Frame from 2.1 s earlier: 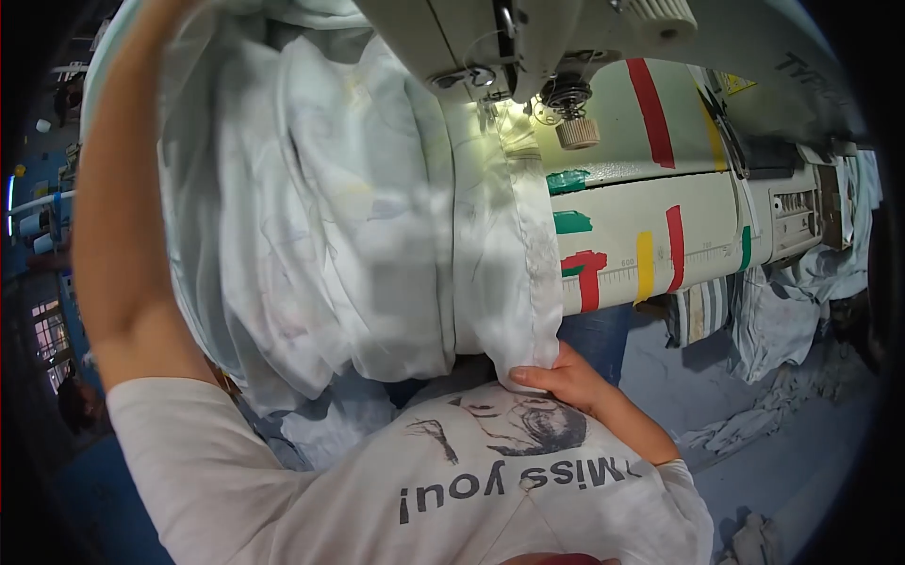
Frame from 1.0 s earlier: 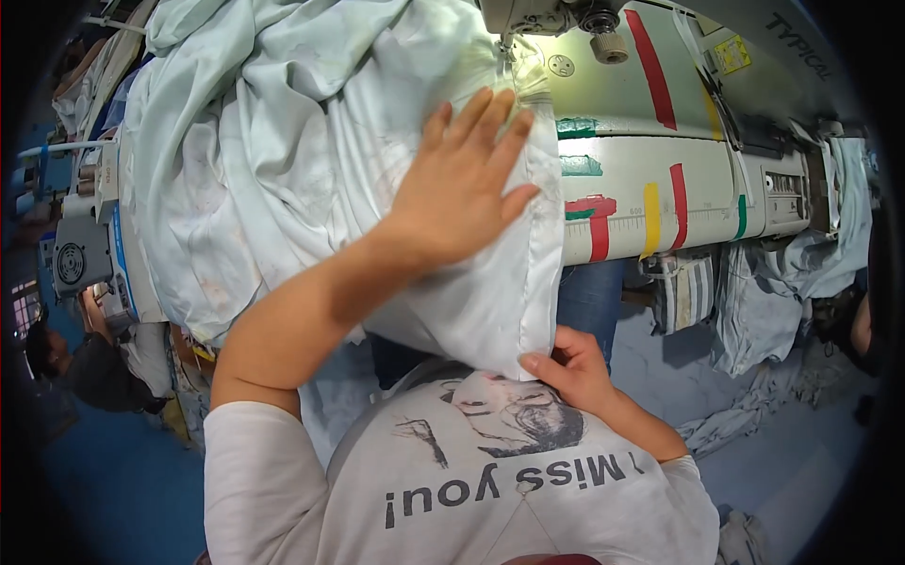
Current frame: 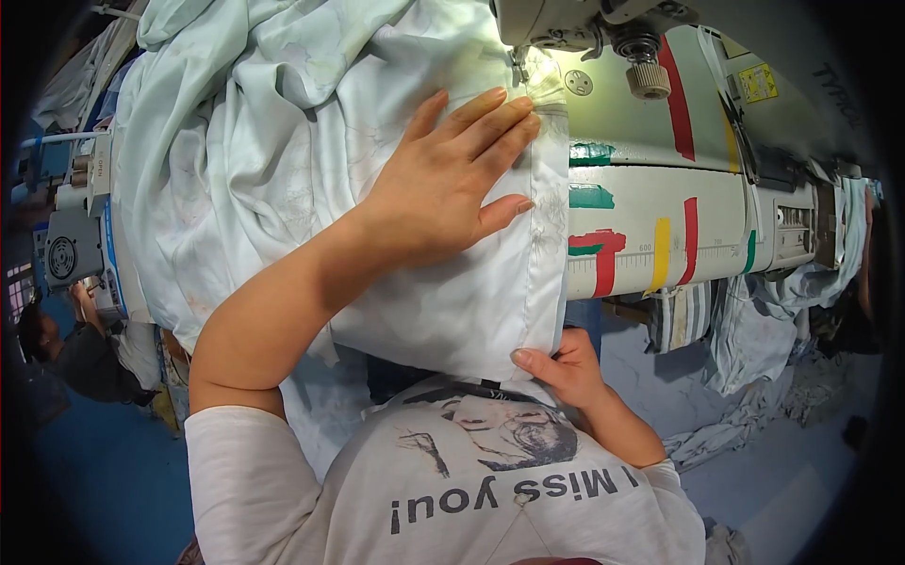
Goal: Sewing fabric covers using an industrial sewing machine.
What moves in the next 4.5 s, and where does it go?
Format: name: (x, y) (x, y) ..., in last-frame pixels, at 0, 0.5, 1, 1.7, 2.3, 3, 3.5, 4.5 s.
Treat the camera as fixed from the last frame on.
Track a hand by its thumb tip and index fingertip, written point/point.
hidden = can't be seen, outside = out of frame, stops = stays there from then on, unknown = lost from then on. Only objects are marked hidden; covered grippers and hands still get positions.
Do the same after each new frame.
pale mint fabric cover: (339, 177) (353, 223) (351, 277) (355, 272) (342, 270) (380, 277) (394, 224) (371, 87)
left hand: (517, 201)/(530, 124) (479, 379)/(510, 328) (497, 381)/(513, 379) (504, 396)/(524, 393) (504, 404)/(522, 392) (410, 189)/(390, 159) (528, 15)/outside outside
right hand: (518, 360)/(508, 354) (509, 376)/(497, 371) (527, 389)/(520, 378) (524, 393)/(513, 380) (543, 389)/(560, 365) (553, 383)/(531, 368) (556, 388)/(538, 368) (553, 197)/(528, 174)

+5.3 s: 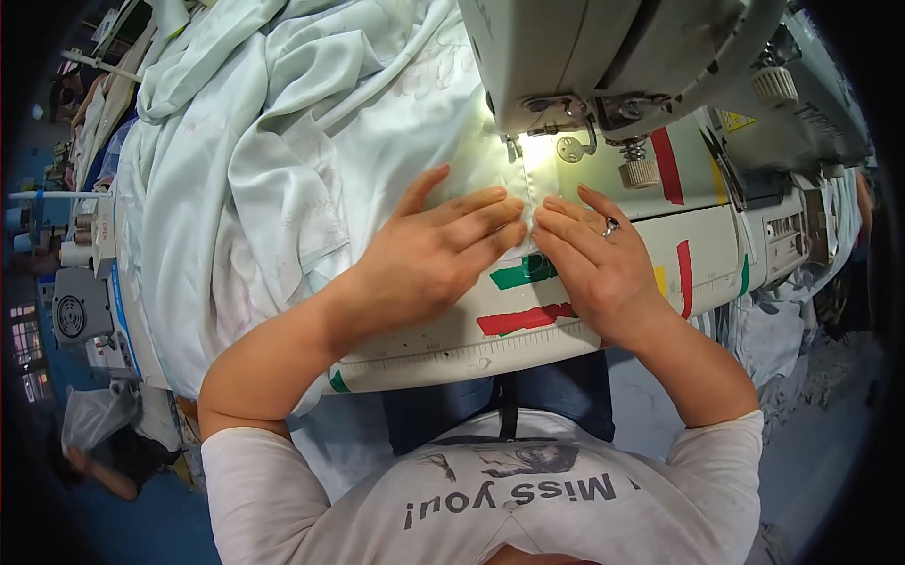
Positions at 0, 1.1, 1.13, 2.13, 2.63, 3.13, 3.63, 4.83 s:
pale mint fabric cover: (297, 169) (299, 133) (299, 133) (264, 114) (241, 84) (167, 179) (233, 250) (314, 261)
left hand: (482, 252)/(516, 225) (457, 196)/(497, 165) (456, 196)/(497, 165) (451, 204)/(480, 156) (300, 234)/(311, 212) (326, 335)/(337, 325) (403, 228)/(426, 166) (496, 231)/(523, 173)
right hand: (563, 255)/(545, 231) (537, 202)/(538, 161) (537, 201)/(538, 159) (522, 211)/(530, 163) (528, 189)/(537, 153) (485, 321)/(466, 281) (551, 382)/(540, 384) (564, 411)/(537, 396)

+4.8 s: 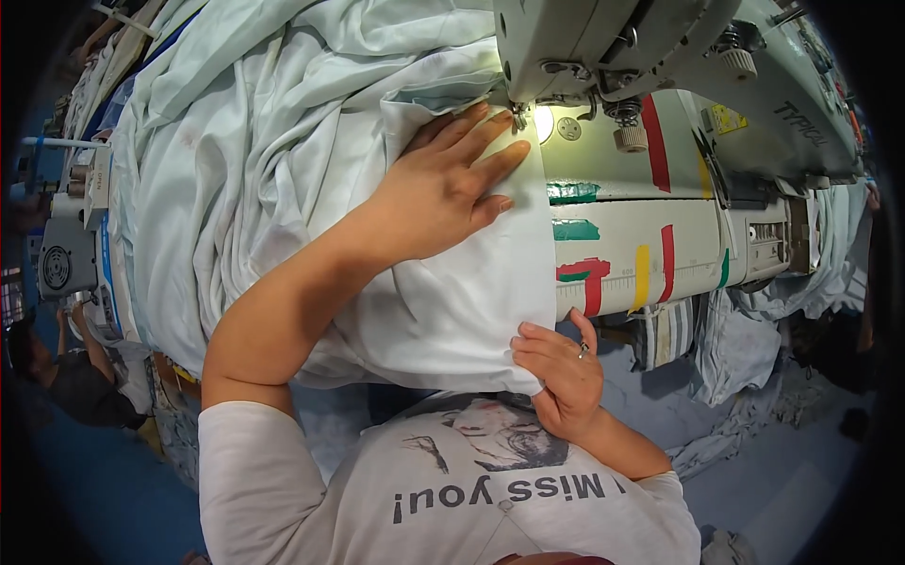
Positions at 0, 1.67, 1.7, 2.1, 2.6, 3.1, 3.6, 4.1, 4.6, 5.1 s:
pale mint fabric cover: (325, 198) (387, 207) (390, 204) (337, 159) (337, 159) (337, 159) (337, 159) (322, 157) (326, 153) (346, 143)
narrow white ribbon: (718, 219) (706, 163) (706, 166) (695, 160) (525, 176) (500, 232) (489, 139) (529, 150) (539, 132) (538, 136)
left hand: (495, 197)/(525, 145) (418, 146)/(427, 81) (419, 145)/(428, 80) (454, 214)/(504, 178) (460, 231)/(500, 225) (453, 220)/(458, 209) (423, 144)/(420, 117) (478, 171)/(495, 153) (477, 163)/(503, 136) (477, 164)/(506, 135)
right hand: (547, 377)/(522, 359) (719, 219)/(729, 220) (718, 215)/(726, 219) (675, 223)/(677, 203) (625, 202)/(653, 164) (702, 125)/(713, 121) (559, 192)/(545, 169) (582, 175)/(559, 153) (612, 179)/(592, 142) (613, 177)/(618, 148)

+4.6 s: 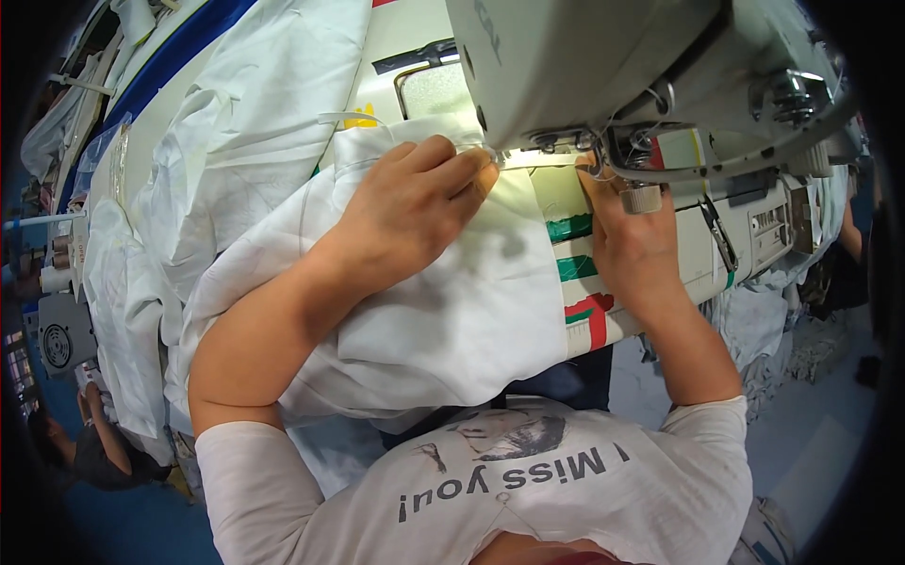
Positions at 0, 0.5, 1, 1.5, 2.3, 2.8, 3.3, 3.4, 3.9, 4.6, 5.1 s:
pale mint fabric cover: (290, 233) (309, 221) (295, 226) (288, 230) (285, 217) (285, 226) (287, 220) (287, 220) (360, 304) (303, 309) (281, 353)
narrow white ribbon: (523, 160) (522, 165) (526, 161) (524, 157) (501, 145) (369, 111) (371, 114) (371, 114) (355, 102) hidden hidden
left hand: (459, 206)/(483, 171) (459, 208)/(487, 172) (466, 207)/(489, 169) (462, 203)/(486, 169) (460, 168)/(480, 148) (465, 181)/(486, 158) (469, 189)/(486, 168) (467, 186)/(486, 168) (464, 165)/(493, 150) (151, 284)/(149, 271) (76, 238)/(80, 224)
right hand: (608, 200)/(583, 164) (609, 196)/(612, 164) (604, 193)/(606, 167) (600, 190)/(610, 157) (607, 158)/(603, 142) (618, 146)/(627, 153) (608, 155)/(607, 136) (610, 153)/(611, 138) (646, 307)/(639, 294) (459, 434)/(452, 433) (429, 469)/(413, 452)

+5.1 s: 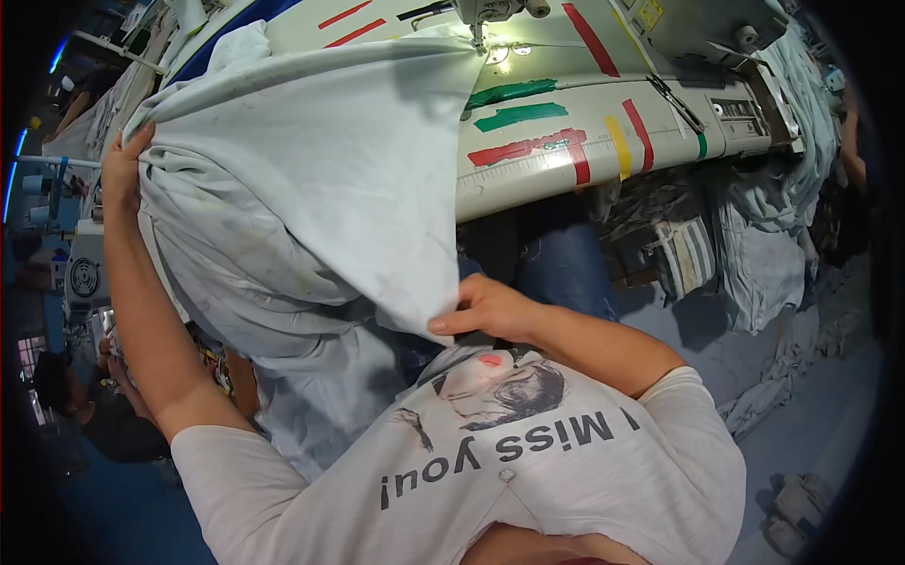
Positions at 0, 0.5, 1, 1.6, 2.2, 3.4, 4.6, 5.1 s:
pale mint fabric cover: (311, 198) (346, 239) (382, 229) (404, 200) (414, 199) (406, 146) (406, 161) (396, 192)
left hand: (151, 123)/(152, 122) (96, 207)/(85, 218) (312, 141)/(280, 115) (302, 68)/(299, 70) (310, 76)/(303, 77) (335, 56)/(325, 28) (141, 37)/(136, 36) (234, 115)/(211, 104)
right hand: (438, 333)/(423, 321) (553, 372)/(538, 312) (526, 365)/(517, 362) (501, 284)/(497, 241) (527, 250)/(527, 202) (520, 285)/(513, 279) (781, 211)/(732, 171) (537, 345)/(528, 344)

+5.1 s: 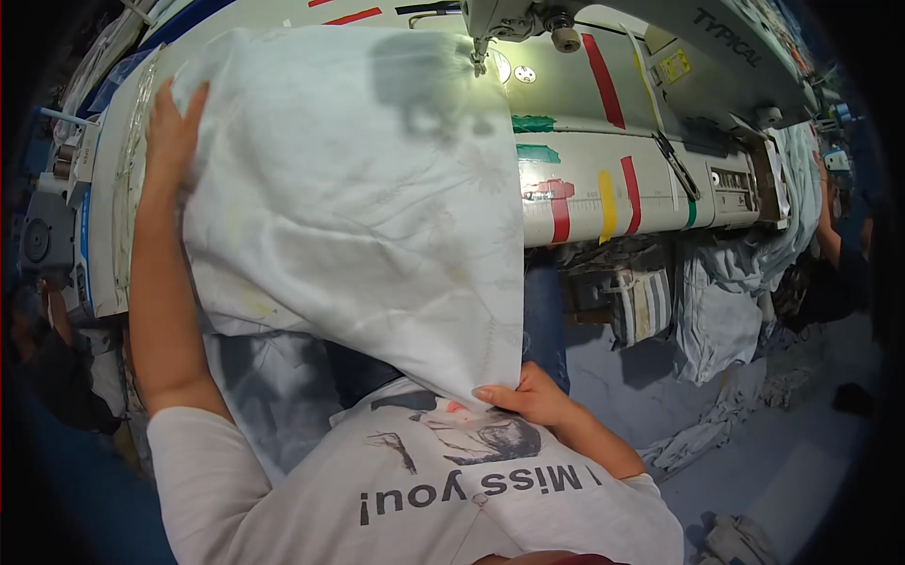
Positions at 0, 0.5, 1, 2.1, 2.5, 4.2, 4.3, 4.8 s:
pale mint fabric cover: (353, 212) (373, 179) (373, 148) (338, 205) (352, 186) (315, 180) (308, 186) (281, 187)
left hand: (199, 90)/(180, 73) (272, 76)/(247, 51) (277, 29)/(254, 11) unknown
right hand: (481, 392)/(472, 388) (475, 356)/(463, 348) (478, 320)/(466, 307) (593, 417)/(572, 383) (480, 383)/(474, 381) (484, 365)/(472, 348) (477, 347)/(470, 330) (470, 283)/(488, 261)

